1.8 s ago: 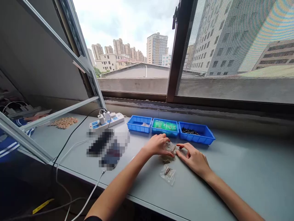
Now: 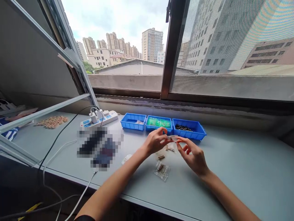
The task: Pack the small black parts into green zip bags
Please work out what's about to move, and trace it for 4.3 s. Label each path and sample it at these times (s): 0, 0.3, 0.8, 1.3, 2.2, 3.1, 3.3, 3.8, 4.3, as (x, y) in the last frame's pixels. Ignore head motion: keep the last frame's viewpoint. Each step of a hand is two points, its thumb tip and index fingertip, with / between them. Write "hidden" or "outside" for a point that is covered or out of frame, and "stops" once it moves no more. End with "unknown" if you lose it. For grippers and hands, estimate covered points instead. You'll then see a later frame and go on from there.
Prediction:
small clear zip bag with parts: (172, 139) (140, 116) (140, 122) hidden hidden hidden hidden hidden hidden
small clear zip bag with parts: hidden hidden hidden hidden (165, 147) (167, 138) (166, 136) (162, 133) (170, 133)
left hand: (171, 139)/(167, 139) (141, 119)/(140, 119) (139, 121)/(140, 121) (138, 120)/(138, 117) (166, 143)/(161, 141) (168, 138)/(166, 136) (166, 137)/(166, 134) (164, 133)/(162, 132) (170, 138)/(170, 134)
right hand: (177, 144)/(174, 140) (174, 147)/(171, 144) (174, 149)/(171, 148) (174, 150)/(169, 149) (170, 151)/(167, 147) (171, 148)/(172, 142) (170, 148)/(171, 141) (160, 135)/(163, 134) (173, 135)/(170, 136)

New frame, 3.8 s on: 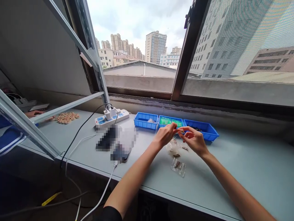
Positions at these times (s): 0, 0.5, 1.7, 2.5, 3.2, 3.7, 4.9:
small clear zip bag with parts: (178, 131) (187, 131) (150, 120) hidden hidden hidden hidden
small clear zip bag with parts: (185, 147) (185, 147) (185, 147) (177, 132) (174, 121) (176, 123) (147, 118)
left hand: (179, 131)/(176, 130) (187, 135)/(185, 132) (151, 119)/(152, 115) (169, 123)/(169, 119) (172, 120)/(171, 118) (173, 122)/(171, 124) (150, 117)/(149, 116)
right hand: (178, 132)/(178, 132) (192, 132)/(187, 133) (184, 144)/(185, 140) (179, 132)/(179, 131) (180, 121)/(178, 127) (180, 122)/(181, 116) (155, 149)/(157, 146)

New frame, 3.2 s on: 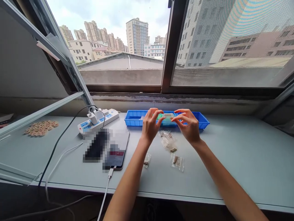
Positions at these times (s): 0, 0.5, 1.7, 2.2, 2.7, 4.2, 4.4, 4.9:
small clear zip bag with parts: (167, 117) (169, 120) (138, 116) hidden hidden hidden hidden hidden
small clear zip bag with parts: (147, 161) (147, 161) (147, 161) (143, 158) (163, 124) (143, 112) (143, 115) hidden
left hand: (165, 116)/(163, 115) (166, 117)/(164, 120) (141, 115)/(140, 114) (144, 112)/(146, 112) (155, 113)/(157, 115) (140, 113)/(142, 112) (141, 115)/(141, 112) (144, 117)/(144, 113)
right hand: (173, 117)/(172, 123) (173, 118)/(174, 111) (151, 149)/(152, 146) (146, 164)/(146, 156) (163, 122)/(164, 122) (169, 124)/(167, 121) (168, 127)/(168, 128) (163, 132)/(165, 127)

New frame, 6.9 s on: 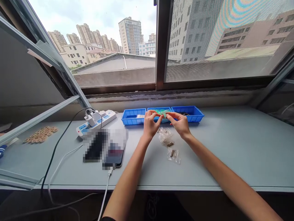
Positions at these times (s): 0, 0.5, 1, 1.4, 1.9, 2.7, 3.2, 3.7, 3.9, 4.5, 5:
small clear zip bag with parts: (164, 115) (133, 109) (127, 114) (130, 114) hidden hidden hidden hidden hidden hidden hidden
small clear zip bag with parts: hidden hidden hidden (164, 129) (164, 117) (162, 115) (121, 116) (122, 116) (121, 117) (137, 118) hidden
left hand: (163, 116)/(161, 118) (130, 111)/(132, 110) (129, 113)/(132, 113) (136, 112)/(138, 112) (162, 119)/(161, 116) (159, 115)/(158, 117) (127, 114)/(128, 112) (128, 114)/(129, 114) (128, 114)/(128, 113) (144, 116)/(145, 120) (143, 116)/(145, 119)
right hand: (166, 115)/(164, 115) (165, 126)/(163, 127) (163, 129)/(164, 130) (163, 133)/(165, 128) (163, 118)/(164, 117) (164, 118)/(163, 115) (162, 125)/(159, 122) (162, 128)/(160, 128) (162, 128)/(160, 128) (159, 132)/(161, 129) (158, 133)/(159, 125)

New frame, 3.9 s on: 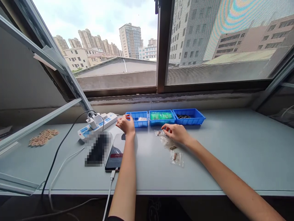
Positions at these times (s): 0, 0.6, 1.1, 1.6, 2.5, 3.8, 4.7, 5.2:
small clear zip bag with parts: (123, 119) (139, 121) hidden hidden hidden hidden hidden hidden
small clear zip bag with parts: (158, 133) (158, 133) (158, 133) (156, 132) (163, 121) (137, 113) (125, 118) (128, 117)
left hand: (130, 117)/(130, 115) (146, 119)/(147, 122) (145, 119)/(147, 121) (145, 118)/(147, 116) (159, 118)/(158, 123) (137, 115)/(137, 115) (132, 116)/(133, 115) (130, 117)/(129, 112)
right hand: (164, 131)/(162, 131) (161, 135)/(163, 131) (161, 135)/(161, 128) (161, 134)/(162, 133) (165, 119)/(164, 122) (165, 124)/(163, 121) (165, 129)/(163, 129) (166, 133)/(168, 132)

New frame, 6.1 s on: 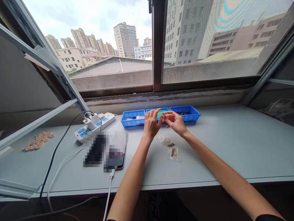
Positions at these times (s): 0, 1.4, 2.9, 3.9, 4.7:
small clear zip bag with parts: (163, 116) (134, 112) (121, 118) hidden hidden
small clear zip bag with parts: (170, 144) (170, 144) (170, 144) (161, 116) (149, 111)
left hand: (162, 117)/(162, 111) (132, 112)/(132, 111) (127, 116)/(128, 112) (160, 116)/(159, 117) (145, 110)/(145, 111)
right hand: (162, 117)/(163, 115) (162, 122)/(161, 120) (163, 138)/(165, 137) (162, 119)/(163, 119) (162, 118)/(161, 116)

